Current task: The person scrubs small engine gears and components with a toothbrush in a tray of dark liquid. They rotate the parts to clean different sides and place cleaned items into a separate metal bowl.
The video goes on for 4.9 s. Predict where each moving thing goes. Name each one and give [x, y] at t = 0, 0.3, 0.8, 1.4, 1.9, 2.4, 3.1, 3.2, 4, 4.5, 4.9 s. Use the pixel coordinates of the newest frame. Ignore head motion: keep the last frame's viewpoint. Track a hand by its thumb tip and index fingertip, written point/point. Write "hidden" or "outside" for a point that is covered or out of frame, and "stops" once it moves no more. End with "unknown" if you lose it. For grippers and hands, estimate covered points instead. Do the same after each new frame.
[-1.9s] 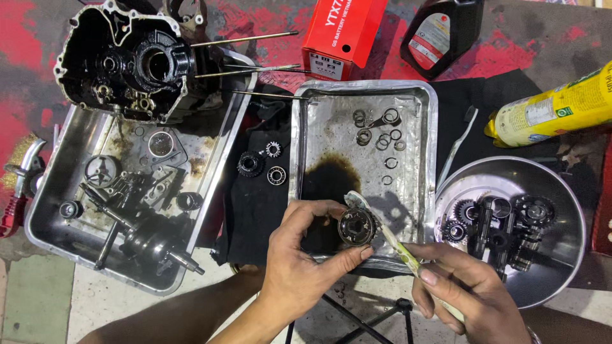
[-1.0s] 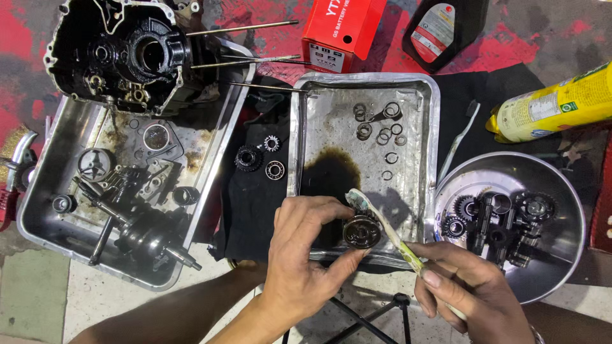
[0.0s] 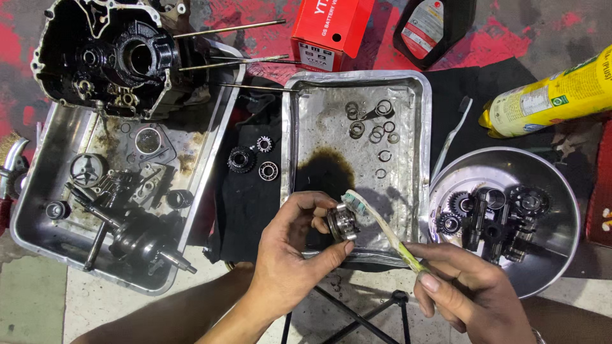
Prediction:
green and white toothbrush: [398, 245] [397, 246] [397, 245] [391, 240] [380, 256] [366, 238] [371, 240] [370, 239] [375, 235] [379, 231] [373, 207]
small steel gear with hub: [342, 225] [345, 231] [344, 236] [359, 224] [369, 216] [467, 205] [462, 212] stops
black oily gear: [241, 160] [241, 160] [241, 160] [241, 160] [241, 160] [241, 160] [252, 161] [250, 161] [303, 202] [331, 226] [333, 222]
left hand: [352, 251]/[336, 206] [354, 257]/[342, 211] [355, 260]/[346, 217] [327, 235]/[323, 207] [384, 240]/[370, 208] [459, 206]/[473, 191] [255, 180]/[236, 171] [258, 172]/[232, 159] [288, 208]/[298, 197] [331, 227]/[318, 208] [334, 222]/[323, 202]
right hand: [427, 279]/[413, 252] [428, 279]/[412, 252] [427, 277]/[412, 251] [409, 267]/[399, 245] [384, 269]/[382, 258] [384, 273]/[384, 267] [382, 260]/[379, 240] [380, 259]/[379, 241] [384, 255]/[383, 237] [386, 250]/[386, 229] [386, 229]/[384, 209]

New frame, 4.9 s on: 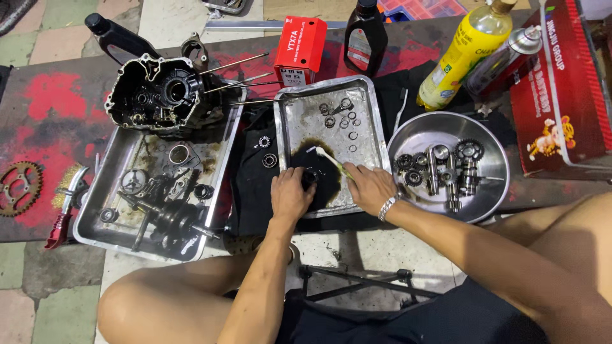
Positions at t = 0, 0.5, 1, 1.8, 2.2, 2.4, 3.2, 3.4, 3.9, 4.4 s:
green and white toothbrush: [338, 166] [340, 175] [327, 174] [330, 177] [332, 179] [328, 175] [340, 178] [338, 181] [328, 192] [337, 186]
black oily gear: [310, 177] [307, 170] [306, 159] [314, 151] [313, 148] [312, 148] [313, 152] [303, 175] stops
rectangular metal cleaning tray: [332, 146] [332, 146] [332, 146] [332, 146] [332, 146] [332, 146] [332, 146] [332, 146] [325, 161] [326, 162]
left hand: [314, 185]/[303, 172] [314, 178]/[303, 165] [313, 172]/[306, 161] [314, 172]/[306, 164] [316, 172]/[307, 163] [315, 173]/[307, 164] [313, 177]/[311, 156] [297, 174]/[286, 158] [279, 189]/[270, 180] [280, 182]/[271, 175]
right hand: [350, 182]/[346, 167] [345, 186]/[348, 174] [334, 184]/[336, 181] [335, 192]/[337, 185] [336, 193]/[337, 186] [334, 189]/[336, 183] [345, 190]/[349, 185] [342, 191]/[347, 185] [332, 204]/[335, 201] [342, 201]/[346, 195]

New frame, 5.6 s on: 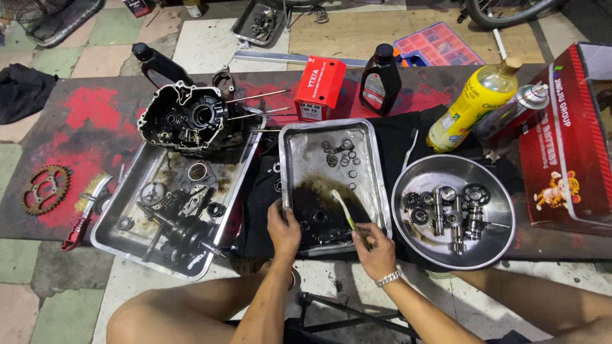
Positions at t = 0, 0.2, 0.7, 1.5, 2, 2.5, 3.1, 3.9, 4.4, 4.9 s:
green and white toothbrush: [348, 216] [352, 209] [359, 211] [353, 215] [362, 223] [359, 221] [355, 219] [358, 222] stops
black oily gear: [320, 216] [320, 216] [332, 207] [333, 181] [340, 180] [344, 189] [353, 186] [356, 186] [360, 187] [362, 186]
rectangular metal cleaning tray: [334, 185] [335, 182] [336, 178] [336, 172] stops
left hand: [288, 209]/[282, 200] [290, 203]/[281, 195] [327, 216]/[314, 204] [331, 203]/[323, 192] [332, 202]/[325, 192] [337, 214]/[333, 199] stops
right hand: [355, 233]/[358, 226] [357, 226]/[361, 219] [361, 222]/[366, 217] [355, 225]/[358, 222] [367, 236]/[369, 230] [364, 234]/[365, 231] [359, 231]/[360, 230] [362, 236]/[364, 235] [361, 238]/[363, 238] [359, 240]/[361, 239]

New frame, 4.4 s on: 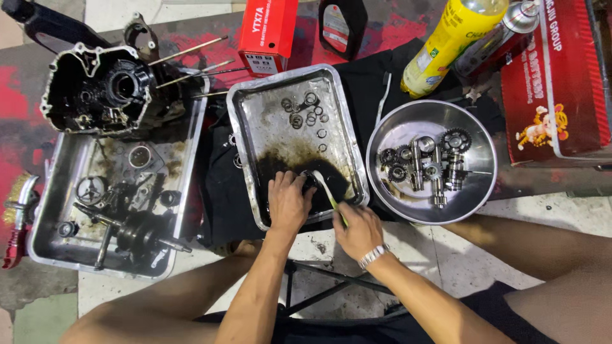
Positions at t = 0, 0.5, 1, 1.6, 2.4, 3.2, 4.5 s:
green and white toothbrush: [332, 200] [330, 201] [345, 197] [327, 197] [334, 203] [335, 192] [331, 191]

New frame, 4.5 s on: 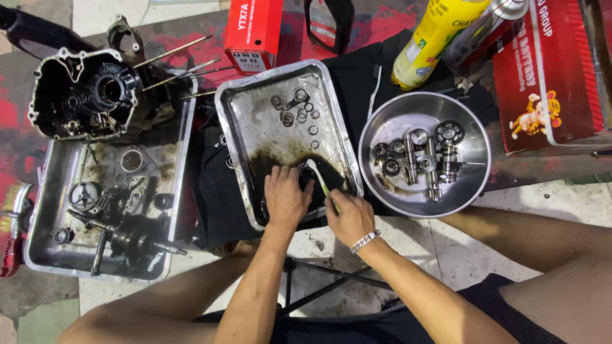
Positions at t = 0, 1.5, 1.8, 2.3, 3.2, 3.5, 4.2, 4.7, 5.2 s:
green and white toothbrush: [325, 187] [332, 190] [328, 196] [324, 191] [329, 199] [329, 201] [327, 195] [333, 182] [322, 192]
right hand: [330, 203]/[334, 203] [335, 198]/[340, 195] [331, 208]/[335, 206] [329, 207]/[332, 206] [333, 210]/[336, 208] [332, 212]/[334, 207] [331, 209]/[335, 207] [337, 195]/[339, 191] [325, 205]/[329, 204]

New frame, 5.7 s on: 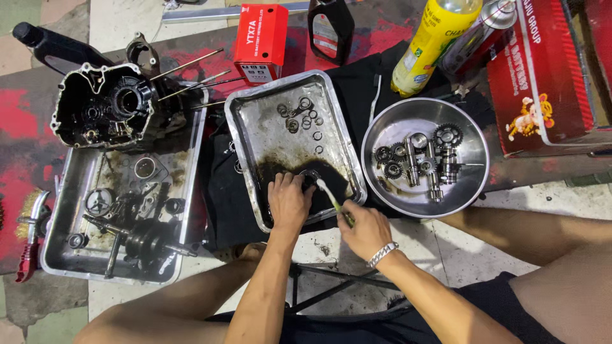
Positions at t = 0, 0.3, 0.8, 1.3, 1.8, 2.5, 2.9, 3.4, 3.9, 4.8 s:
green and white toothbrush: [336, 204] [337, 193] [329, 195] [332, 203] [330, 197] [329, 196] [330, 198] [332, 200] [331, 191] [333, 205]
right hand: [341, 214]/[344, 212] [340, 204]/[345, 201] [332, 209]/[336, 207] [334, 214]/[336, 213] [333, 213]/[337, 213] [332, 211]/[337, 211] [333, 212]/[336, 209] [334, 212]/[337, 209] [335, 202]/[338, 202] [334, 215]/[337, 214]

